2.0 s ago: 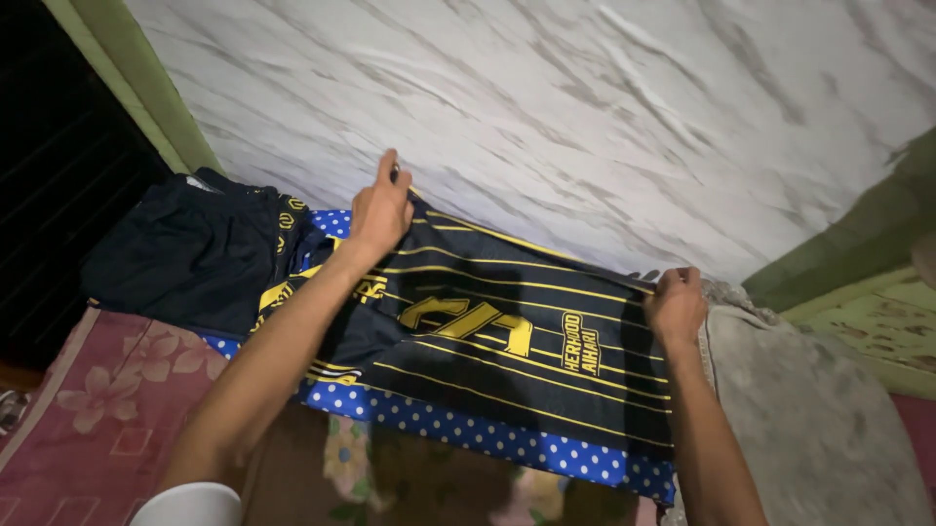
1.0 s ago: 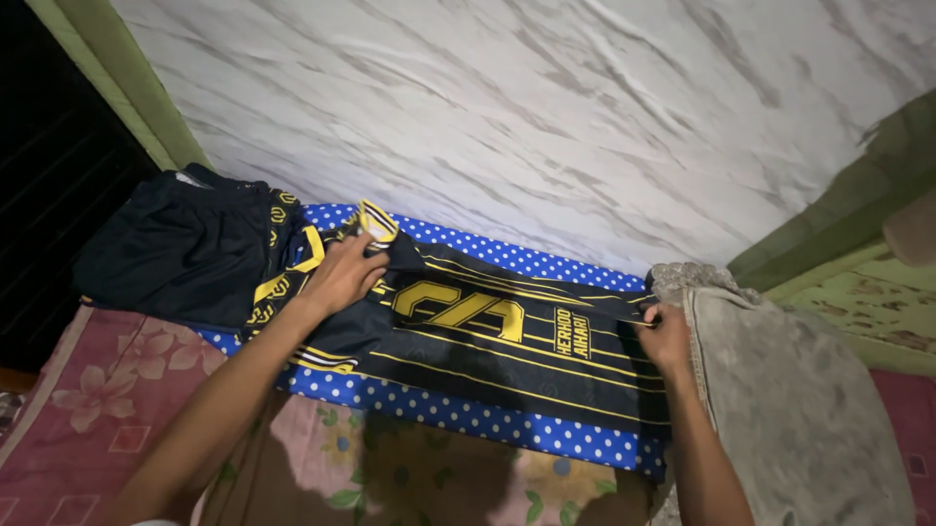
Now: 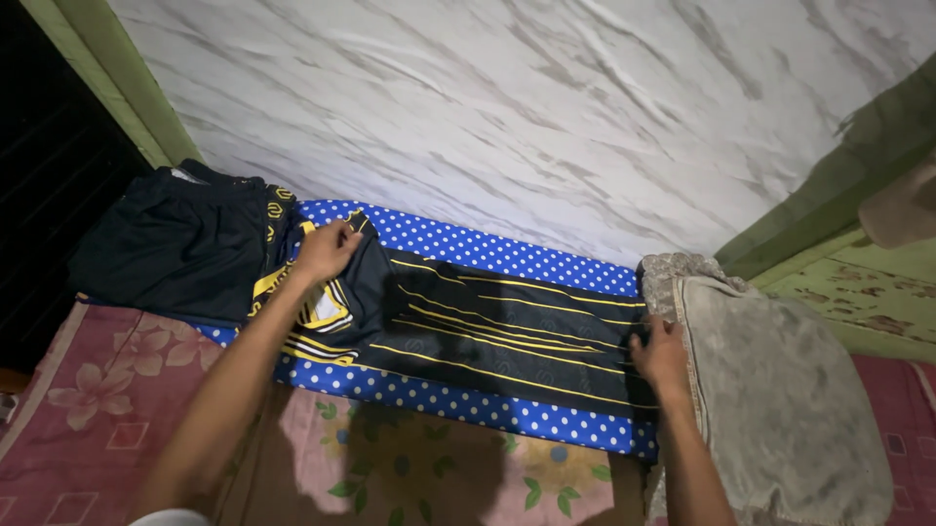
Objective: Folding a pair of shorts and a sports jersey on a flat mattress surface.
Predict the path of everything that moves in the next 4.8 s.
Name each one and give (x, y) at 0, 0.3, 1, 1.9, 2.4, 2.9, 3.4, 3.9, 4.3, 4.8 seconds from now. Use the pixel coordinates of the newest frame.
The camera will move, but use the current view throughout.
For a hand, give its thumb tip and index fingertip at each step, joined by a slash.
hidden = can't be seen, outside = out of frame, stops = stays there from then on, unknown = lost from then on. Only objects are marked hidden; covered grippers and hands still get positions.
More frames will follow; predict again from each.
left hand: (360, 233)/(348, 231) (385, 234)/(349, 227) (296, 218)/(289, 212) (326, 227)/(317, 229) (323, 249)/(317, 254) (320, 250)/(316, 243) (307, 273)/(289, 258) (413, 288)/(413, 260) stops
right hand: (633, 336)/(647, 316) (626, 330)/(643, 308) (642, 334)/(649, 314) (634, 322)/(643, 300) (625, 329)/(641, 295) (450, 324)/(442, 300) (413, 326)/(406, 298) (509, 302)/(523, 275) (615, 327)/(633, 305) (492, 310)/(504, 280)

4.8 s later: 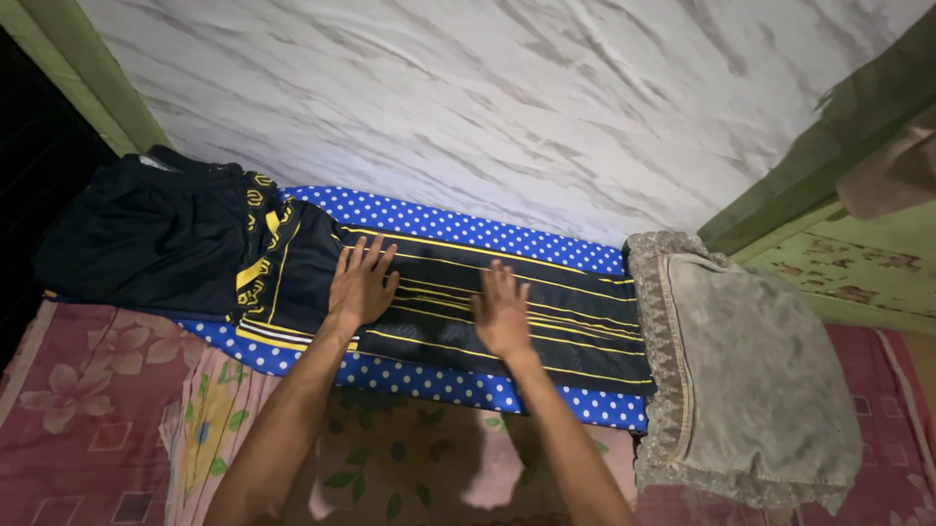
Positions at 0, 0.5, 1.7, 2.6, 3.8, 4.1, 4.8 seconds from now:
black jersey with yellow stripes: (436, 300) (434, 300) (437, 301) (451, 303) (458, 305) (456, 308) (449, 301)
left hand: (395, 275)/(393, 245) (394, 274)/(391, 245) (307, 327)/(303, 286) (260, 300)/(290, 282) (304, 241)/(297, 254) (310, 234)/(283, 227) (318, 233)/(315, 223)
right hand: (475, 297)/(486, 267) (559, 313)/(573, 286) (452, 319)/(444, 292) (372, 288)/(366, 289) (395, 261)/(404, 267) (414, 272)/(427, 258) (597, 313)/(613, 294)

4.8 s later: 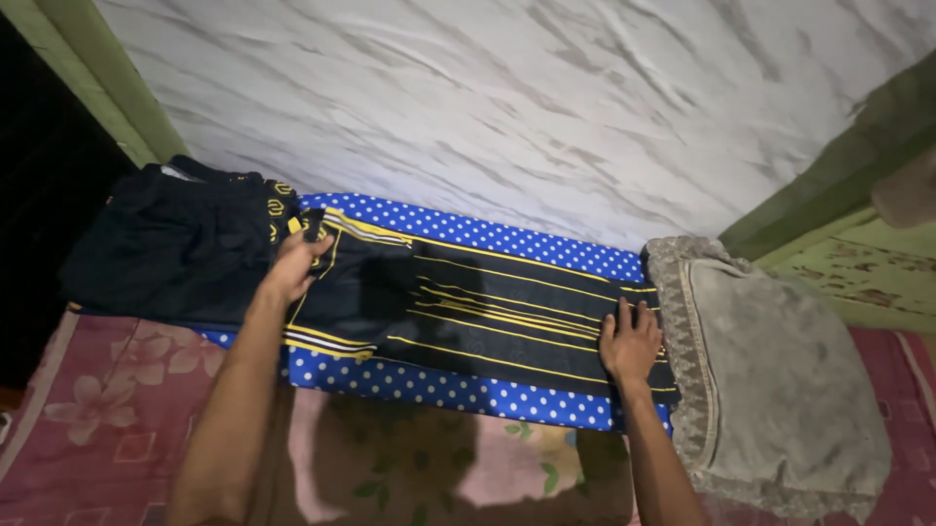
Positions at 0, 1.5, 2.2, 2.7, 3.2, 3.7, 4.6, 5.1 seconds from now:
black jersey with yellow stripes: (461, 304) (432, 300) (431, 296) (456, 311) (490, 323) (483, 321) (464, 317) (466, 316)
left hand: (330, 237)/(327, 227) (453, 317)/(454, 286) (450, 317)/(451, 287) (483, 327)/(482, 297) (528, 346)/(526, 314) (525, 340)/(526, 314) (535, 342)/(534, 308) (536, 387)/(525, 330)
right hand: (608, 316)/(624, 296) (543, 322)/(560, 289) (570, 318)/(598, 311) (597, 336)/(616, 326) (640, 349)/(659, 335) (616, 325)/(637, 305) (541, 314)/(542, 286) (540, 313)/(547, 289)

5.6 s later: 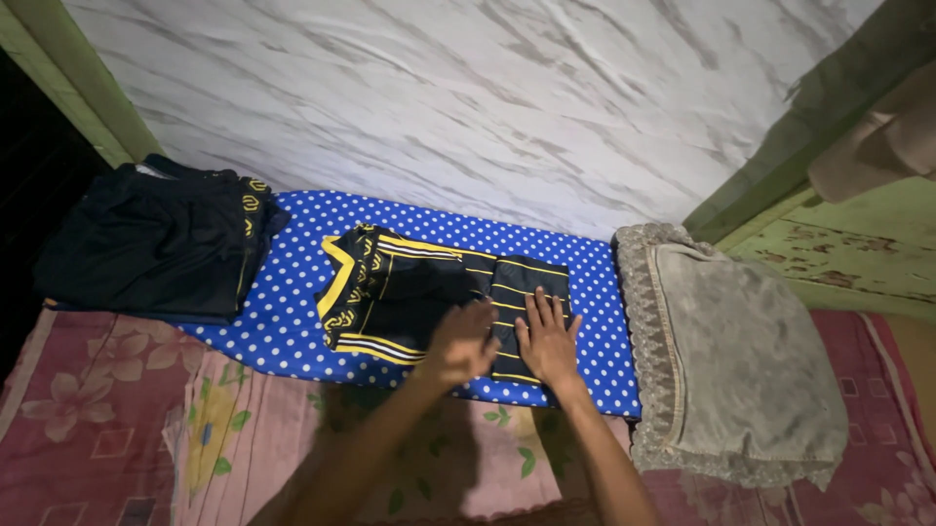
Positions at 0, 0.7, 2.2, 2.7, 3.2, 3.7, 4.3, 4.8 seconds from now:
black jersey with yellow stripes: (446, 304) (452, 307) (505, 321) (463, 313) (453, 309) stops
left hand: (496, 344)/(492, 311) (447, 320)/(436, 279) (505, 339)/(483, 293) (470, 275)/(488, 272) (425, 270)/(430, 260) (453, 291)/(452, 260) (445, 296)/(439, 267) (443, 298)/(438, 269)
right hand: (519, 322)/(530, 295) (520, 304)/(528, 279) (606, 333)/(607, 319) (493, 297)/(502, 266) (446, 306)/(448, 271) (444, 322)/(456, 281) (452, 278)/(463, 244) (450, 314)/(455, 282)

